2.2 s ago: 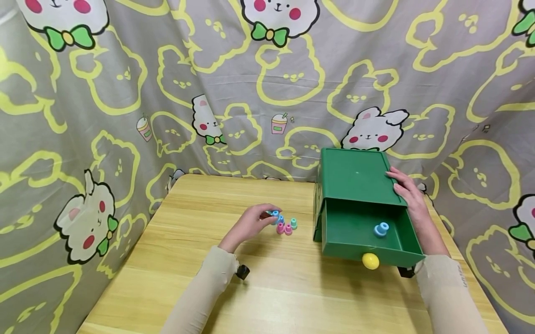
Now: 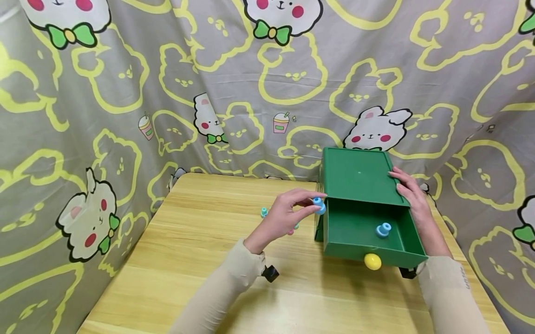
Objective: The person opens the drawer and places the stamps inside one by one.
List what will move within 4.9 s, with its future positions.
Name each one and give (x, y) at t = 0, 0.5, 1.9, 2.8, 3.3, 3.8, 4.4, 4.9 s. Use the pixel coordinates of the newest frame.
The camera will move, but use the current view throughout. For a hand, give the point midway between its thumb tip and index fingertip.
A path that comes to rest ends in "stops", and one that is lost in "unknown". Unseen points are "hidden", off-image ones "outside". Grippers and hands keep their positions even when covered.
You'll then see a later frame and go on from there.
blue stamp: (318, 206) (347, 210) (376, 219) (376, 223) (375, 225) (372, 227) stops
left hand: (324, 204) (354, 209) (382, 220) (383, 224) (381, 227) (380, 230) (379, 229) (382, 226)

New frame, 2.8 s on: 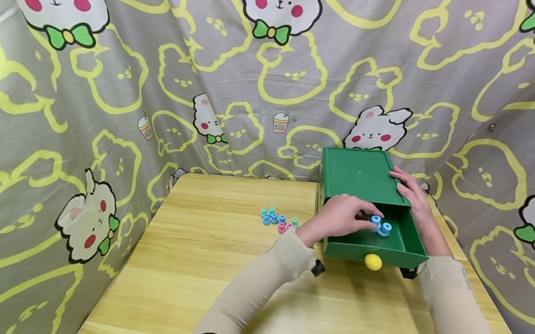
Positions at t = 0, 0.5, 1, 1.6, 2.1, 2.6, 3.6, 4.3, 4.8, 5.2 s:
left hand: (383, 224) (382, 227) (380, 230) (379, 229) (383, 226) (364, 215) (274, 211) (267, 218) (268, 222) (269, 223)

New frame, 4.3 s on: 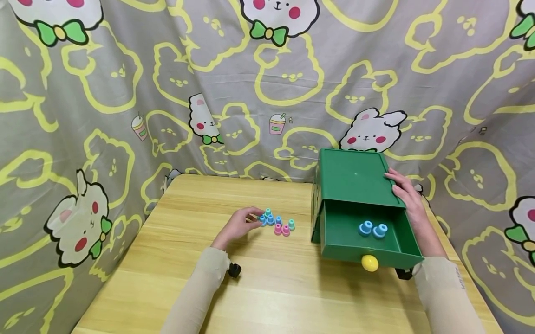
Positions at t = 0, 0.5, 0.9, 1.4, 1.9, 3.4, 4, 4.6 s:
blue stamp: (263, 221) (263, 223) (264, 222) (265, 223) (265, 221) (281, 213) (293, 211) (307, 210)
left hand: (263, 220) (265, 224) (265, 224) (265, 223) (266, 221) (283, 212) (296, 211) (309, 209)

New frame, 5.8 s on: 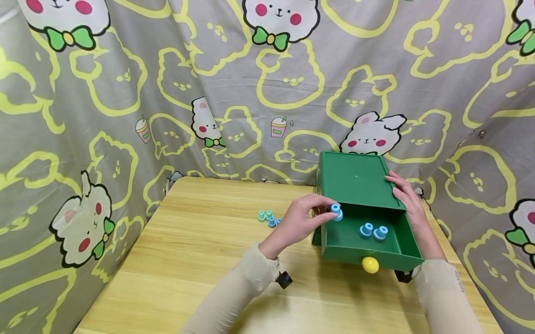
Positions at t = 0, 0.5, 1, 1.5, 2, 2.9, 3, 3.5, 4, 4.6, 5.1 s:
blue stamp: (336, 212) (338, 213) (342, 213) (349, 218) (354, 226) (354, 230) stops
left hand: (339, 213) (341, 213) (345, 214) (353, 220) (357, 229) (356, 233) (356, 234) (356, 235) (358, 234) (355, 229) (335, 222)

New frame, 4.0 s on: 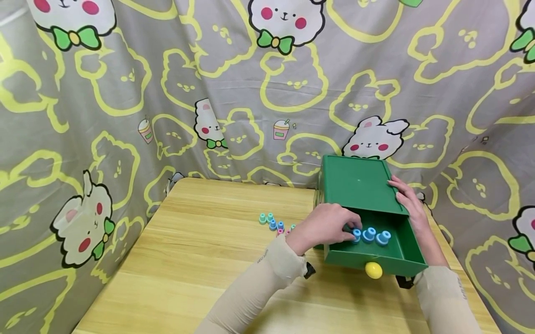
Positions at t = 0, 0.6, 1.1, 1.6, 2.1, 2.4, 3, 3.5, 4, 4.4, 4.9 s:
blue stamp: (273, 225) (273, 225) (273, 225) (273, 225) (273, 225) (273, 225) (274, 224) (274, 224) (275, 221) (277, 215) (287, 212)
left hand: (361, 238) (359, 233) (339, 225) (312, 211) (282, 205) (278, 217) (277, 225) (276, 225) (277, 221) (280, 214) (290, 210)

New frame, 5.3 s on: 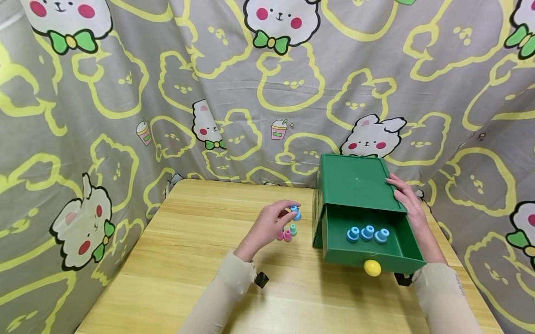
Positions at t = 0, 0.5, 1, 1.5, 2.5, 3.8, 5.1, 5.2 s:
blue stamp: (295, 212) (307, 215) (320, 219) (329, 221) (341, 229) (340, 240) stops
left hand: (300, 211) (312, 213) (326, 217) (334, 220) (348, 230) (349, 239) (343, 226) (328, 213)

